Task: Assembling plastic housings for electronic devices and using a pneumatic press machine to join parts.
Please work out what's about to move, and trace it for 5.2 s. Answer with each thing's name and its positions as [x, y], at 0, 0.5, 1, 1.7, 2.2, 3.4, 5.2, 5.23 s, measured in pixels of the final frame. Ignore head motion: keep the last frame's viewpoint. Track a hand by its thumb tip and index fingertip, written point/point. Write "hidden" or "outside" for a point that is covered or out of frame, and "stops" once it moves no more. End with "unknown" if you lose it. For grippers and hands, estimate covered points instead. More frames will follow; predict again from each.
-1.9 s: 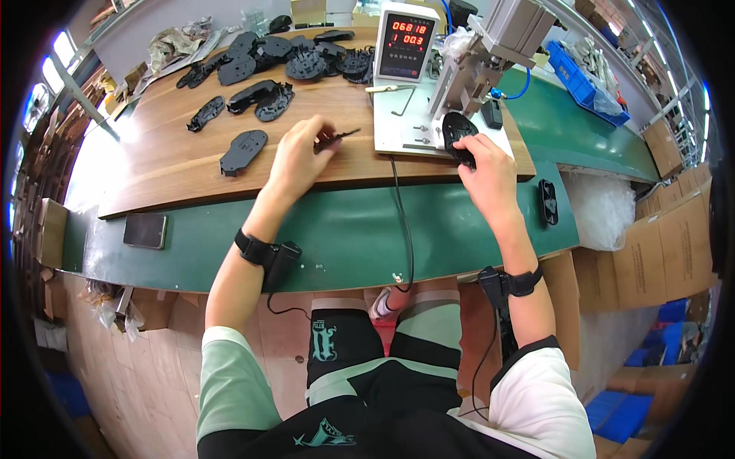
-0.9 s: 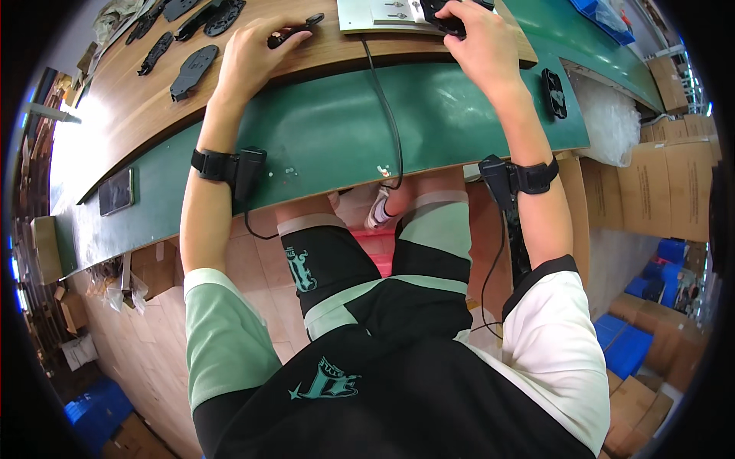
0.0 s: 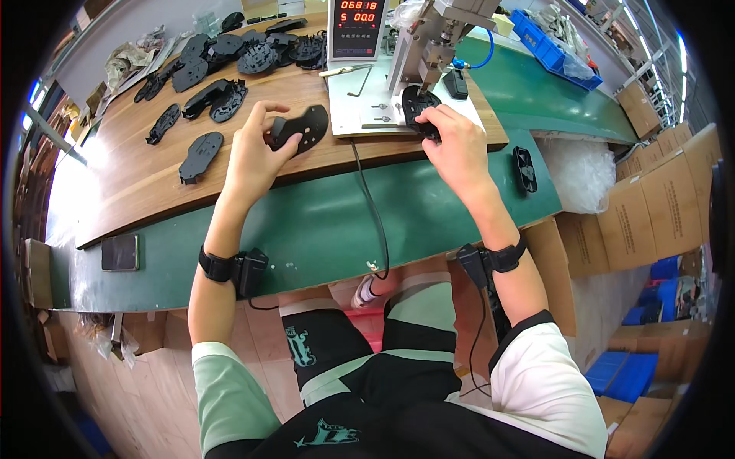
black plastic mouse base plate: [420, 111] [425, 107] [416, 198] [417, 210] stops
black plastic mouse base plate: [299, 129] [308, 114] [421, 113] [424, 107] [420, 112] [418, 113] [463, 208] [463, 208]
black plastic mouse base plate: [201, 157] [201, 157] [201, 157] [201, 157] [201, 157] [266, 109] [424, 109] [426, 109]
left hand: [294, 137]/[286, 109] [297, 123]/[296, 105] [396, 145]/[419, 120] [408, 130]/[420, 106] [391, 137]/[397, 104] [258, 119]/[249, 108] [412, 136]/[431, 116] [414, 137]/[433, 117]
right hand: [431, 137]/[423, 123] [433, 130]/[426, 116] [425, 224]/[415, 208] [431, 148]/[434, 114] [426, 136]/[420, 117] [421, 136]/[415, 119] [439, 170]/[443, 144] [434, 166]/[440, 137]

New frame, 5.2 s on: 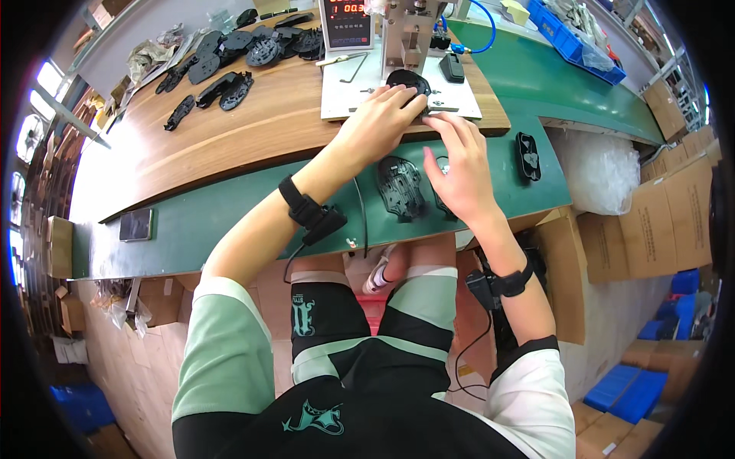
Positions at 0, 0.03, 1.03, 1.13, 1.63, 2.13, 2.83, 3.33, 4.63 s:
black plastic mouse base plate: [408, 90] [409, 90] [403, 95] [403, 94] [405, 93] [403, 92] [419, 169] stops
black plastic mouse base plate: [235, 92] [235, 92] [237, 90] [234, 91] [260, 122] [281, 138] [410, 87] [408, 88] [402, 92]
left hand: [406, 119]/[424, 99] [407, 120]/[425, 99] [247, 106]/[241, 80] [243, 111]/[235, 91] [273, 146]/[261, 118] [279, 153]/[281, 133] [400, 113]/[425, 92] [399, 120]/[424, 97] [229, 103]/[222, 93]
right hand: [428, 152]/[431, 125] [424, 147]/[428, 118] [416, 120]/[412, 102] [417, 120]/[410, 102] [417, 119]/[413, 102] [418, 115]/[412, 101] [422, 194]/[425, 161] [433, 173]/[431, 143] [416, 120]/[408, 99]

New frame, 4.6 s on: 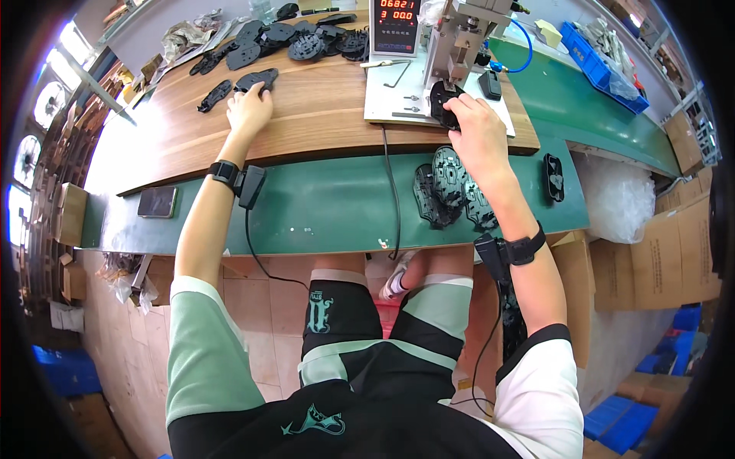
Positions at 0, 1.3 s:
black plastic mouse base plate: [447, 103] [500, 146]
black plastic mouse base plate: [256, 80] [434, 108]
left hand: [268, 92]/[260, 81] [410, 135]/[441, 118]
right hand: [454, 131]/[449, 110] [510, 168]/[507, 144]

